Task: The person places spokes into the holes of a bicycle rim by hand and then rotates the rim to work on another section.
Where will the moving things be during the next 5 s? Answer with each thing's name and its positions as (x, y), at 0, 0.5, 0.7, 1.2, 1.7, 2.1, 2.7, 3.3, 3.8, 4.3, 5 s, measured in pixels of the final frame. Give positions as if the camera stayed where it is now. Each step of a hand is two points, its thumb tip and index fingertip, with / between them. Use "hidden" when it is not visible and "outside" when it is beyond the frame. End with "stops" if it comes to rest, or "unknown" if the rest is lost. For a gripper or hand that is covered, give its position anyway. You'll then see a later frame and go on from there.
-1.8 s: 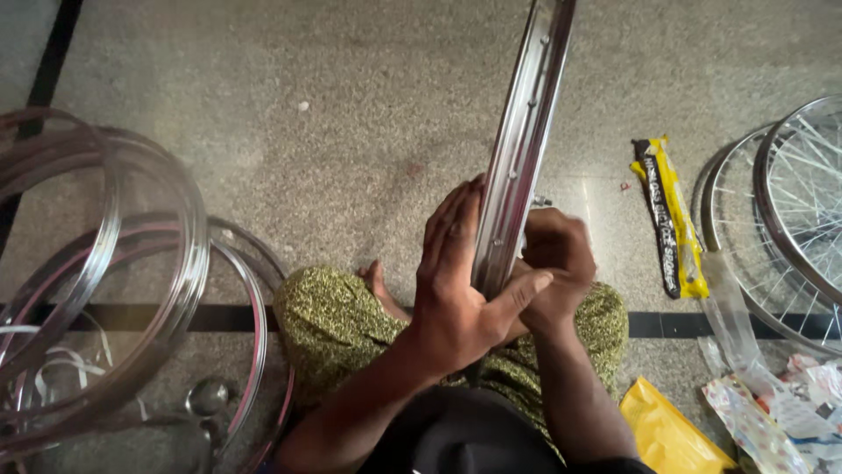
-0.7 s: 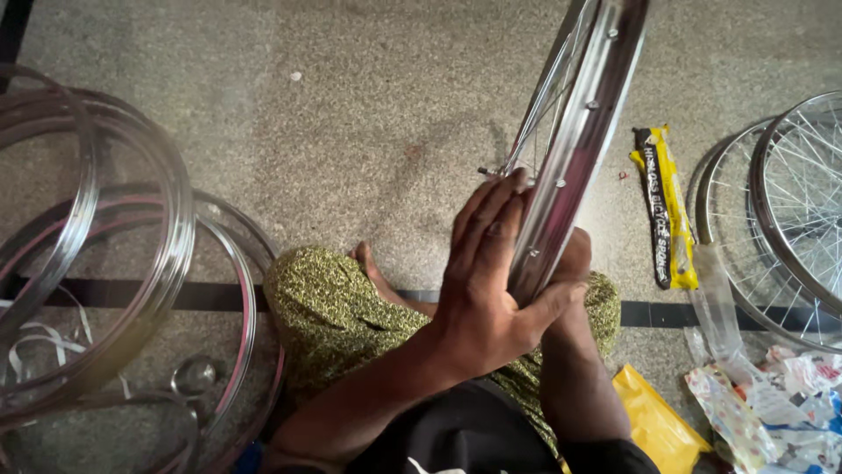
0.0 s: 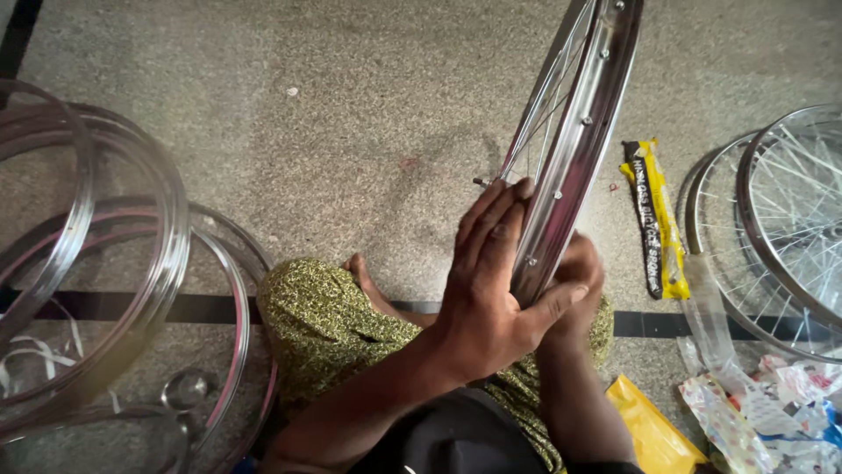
chrome spoked bicycle wheel: (570, 151) (584, 156) (580, 155) (595, 160) (567, 139) (553, 141) (565, 142) (573, 146) (574, 150) (592, 143) (579, 141)
left hand: (579, 292)/(525, 195) (601, 295)/(550, 193) (612, 298)/(555, 188) (638, 288)/(582, 182) (557, 297)/(508, 200) (554, 278)/(501, 180) (567, 298)/(516, 193) (570, 309)/(523, 202) (581, 294)/(531, 188) (589, 283)/(541, 176) (574, 277)/(527, 186)
right hand: (543, 268)/(541, 259) (531, 257)/(547, 233) (564, 264)/(564, 238) (579, 239)/(588, 223) (528, 235)/(527, 221) (533, 269)/(525, 242) (545, 239)/(519, 223) (555, 254)/(531, 236) (549, 267)/(548, 249) (528, 233)/(527, 206) (512, 240)/(520, 212)

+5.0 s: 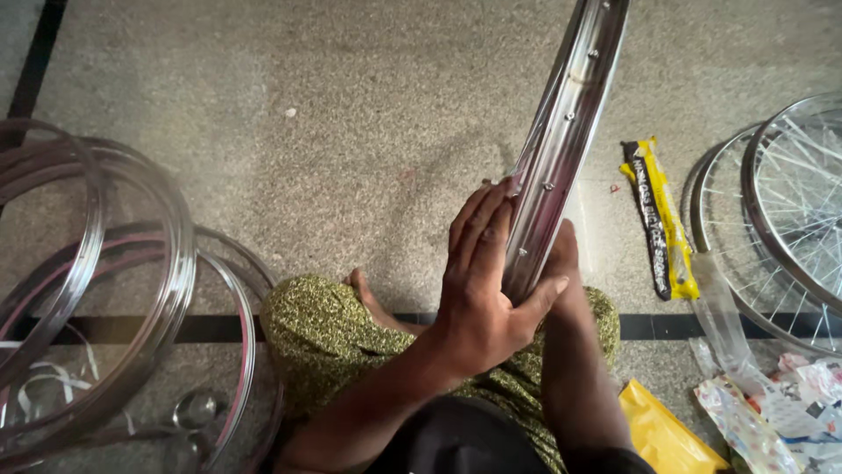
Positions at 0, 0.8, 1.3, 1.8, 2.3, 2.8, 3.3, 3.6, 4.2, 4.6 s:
chrome spoked bicycle wheel: (560, 147) (564, 155) (576, 159) (584, 166) (589, 163) (604, 151) (596, 155) (597, 155) (606, 163) (575, 165)
left hand: (561, 282)/(507, 195) (561, 287)/(513, 196) (577, 300)/(524, 202) (583, 301)/(538, 207) (597, 299)/(543, 199) (617, 295)/(561, 180) (610, 290)/(554, 181) (611, 295)/(560, 191) (594, 310)/(553, 205) (563, 296)/(517, 196)
right hand: (504, 247)/(511, 219) (542, 258)/(535, 233) (548, 279)/(551, 255) (565, 285)/(551, 238) (545, 243)/(565, 220) (554, 229)/(580, 236) (551, 240)/(573, 217) (556, 264)/(553, 228) (580, 237)/(581, 220) (554, 220)/(543, 202)

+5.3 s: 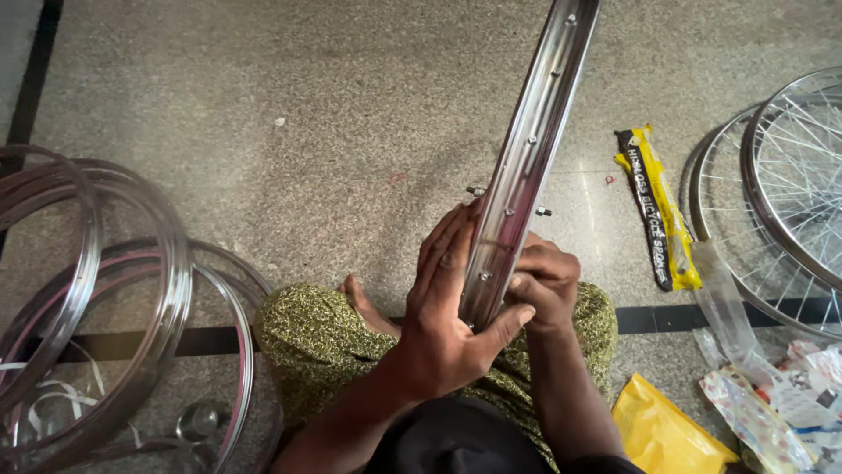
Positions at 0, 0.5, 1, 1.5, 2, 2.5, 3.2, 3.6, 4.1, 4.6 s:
chrome spoked bicycle wheel: (526, 163) (524, 160) (510, 161) (523, 158) (536, 160) (538, 155) (546, 157) (556, 158) (539, 157) (542, 154)
left hand: (527, 310)/(474, 214) (527, 305)/(476, 207) (527, 293)/(463, 196) (540, 282)/(476, 186) (546, 286)/(484, 190) (549, 283)/(489, 189) (560, 296)/(500, 192) (560, 289)/(504, 192) (548, 277)/(484, 186) (553, 276)/(486, 183)
right hand: (513, 275)/(501, 263) (505, 285)/(503, 263) (493, 279)/(493, 253) (505, 262)/(507, 244) (516, 261)/(517, 236) (526, 262)/(517, 221) (525, 274)/(528, 244) (533, 252)/(529, 231) (519, 255)/(515, 218) (494, 230)/(508, 200)

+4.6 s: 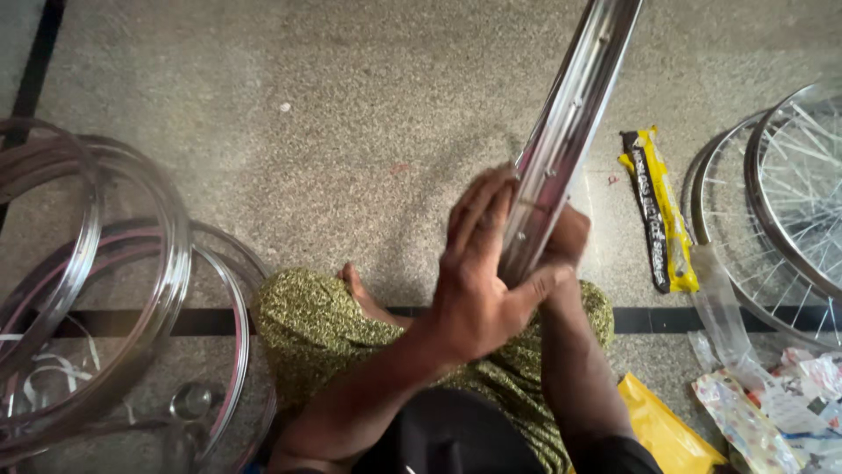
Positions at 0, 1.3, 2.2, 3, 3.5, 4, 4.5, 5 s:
chrome spoked bicycle wheel: (562, 145) (511, 157) (508, 163) (518, 163) (510, 179) (518, 166) (517, 157) (511, 164)
left hand: (567, 269)/(505, 171) (477, 201)/(490, 167) (476, 183)/(491, 162) (480, 175)/(497, 158) (451, 265)/(452, 215) (504, 277)/(460, 213) (508, 271)/(459, 206) (499, 276)/(473, 242)
right hand: (507, 221)/(522, 191) (514, 213)/(506, 193) (469, 257)/(474, 248) (466, 292)/(469, 257) (483, 261)/(488, 249) (485, 265)/(487, 257) (489, 250)/(495, 243) (490, 263)/(475, 241)

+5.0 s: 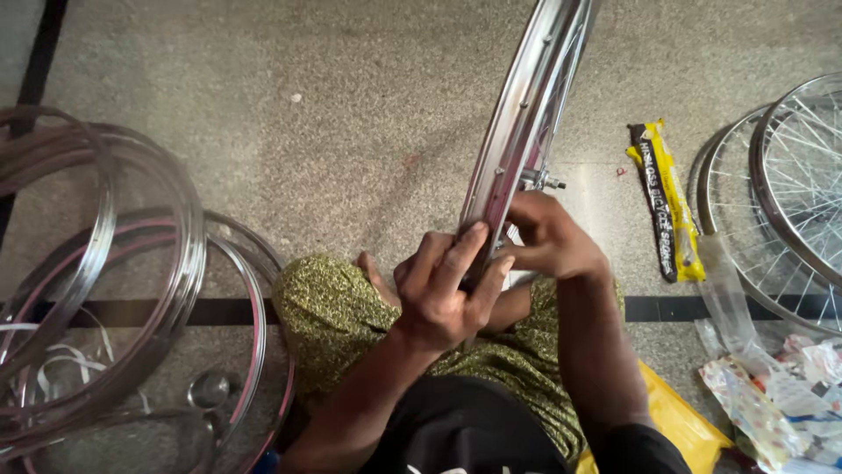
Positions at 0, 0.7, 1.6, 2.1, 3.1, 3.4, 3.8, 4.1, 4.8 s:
chrome spoked bicycle wheel: (518, 153) (535, 152) (552, 148) (554, 151) (574, 146) (570, 147) (568, 160) (551, 156) (537, 167)
left hand: (508, 263)/(484, 229) (511, 286)/(492, 254) (535, 281)/(512, 244) (540, 269)/(495, 244) (587, 252)/(532, 182) (573, 257)/(522, 186) (554, 282)/(510, 215) (538, 277)/(499, 214) (494, 253)/(498, 208)
right hand: (497, 253)/(482, 231) (467, 227)/(479, 216) (517, 256)/(526, 233) (533, 255)/(515, 222) (567, 220)/(566, 206) (557, 234)/(561, 208) (549, 245)/(525, 233) (505, 244)/(532, 251) (471, 257)/(482, 237)

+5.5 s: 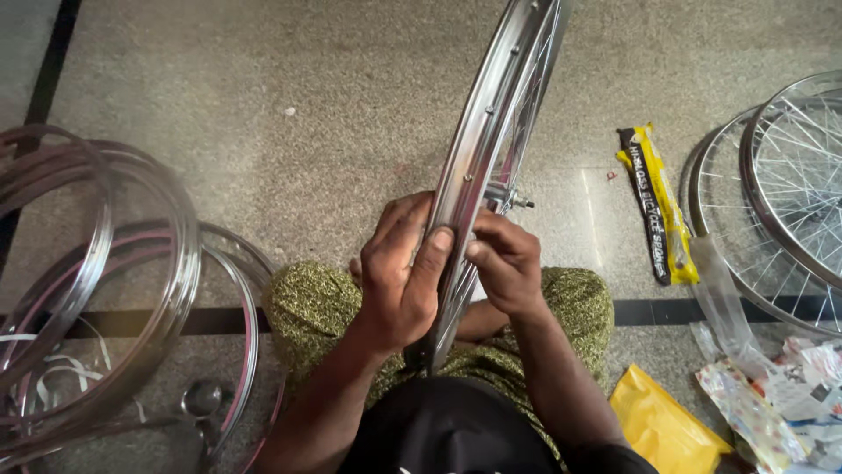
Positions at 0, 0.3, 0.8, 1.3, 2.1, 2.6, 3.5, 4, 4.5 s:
chrome spoked bicycle wheel: (488, 169) (483, 171) (499, 162) (503, 158) (499, 144) (522, 150) (567, 149) (569, 149) (545, 165)
left hand: (444, 225)/(454, 192) (447, 228)/(451, 189) (507, 267)/(449, 184) (512, 268)/(453, 186) (510, 271)/(444, 184) (521, 277)/(462, 194) (575, 264)/(526, 177) (577, 271)/(525, 174) (533, 284)/(493, 212)
right hand: (466, 240)/(459, 223) (470, 261)/(463, 241) (478, 248)/(482, 240) (480, 248)/(479, 221) (466, 237)/(479, 207) (480, 239)/(481, 204) (553, 238)/(541, 225) (552, 254)/(534, 237) (527, 243)/(527, 229)

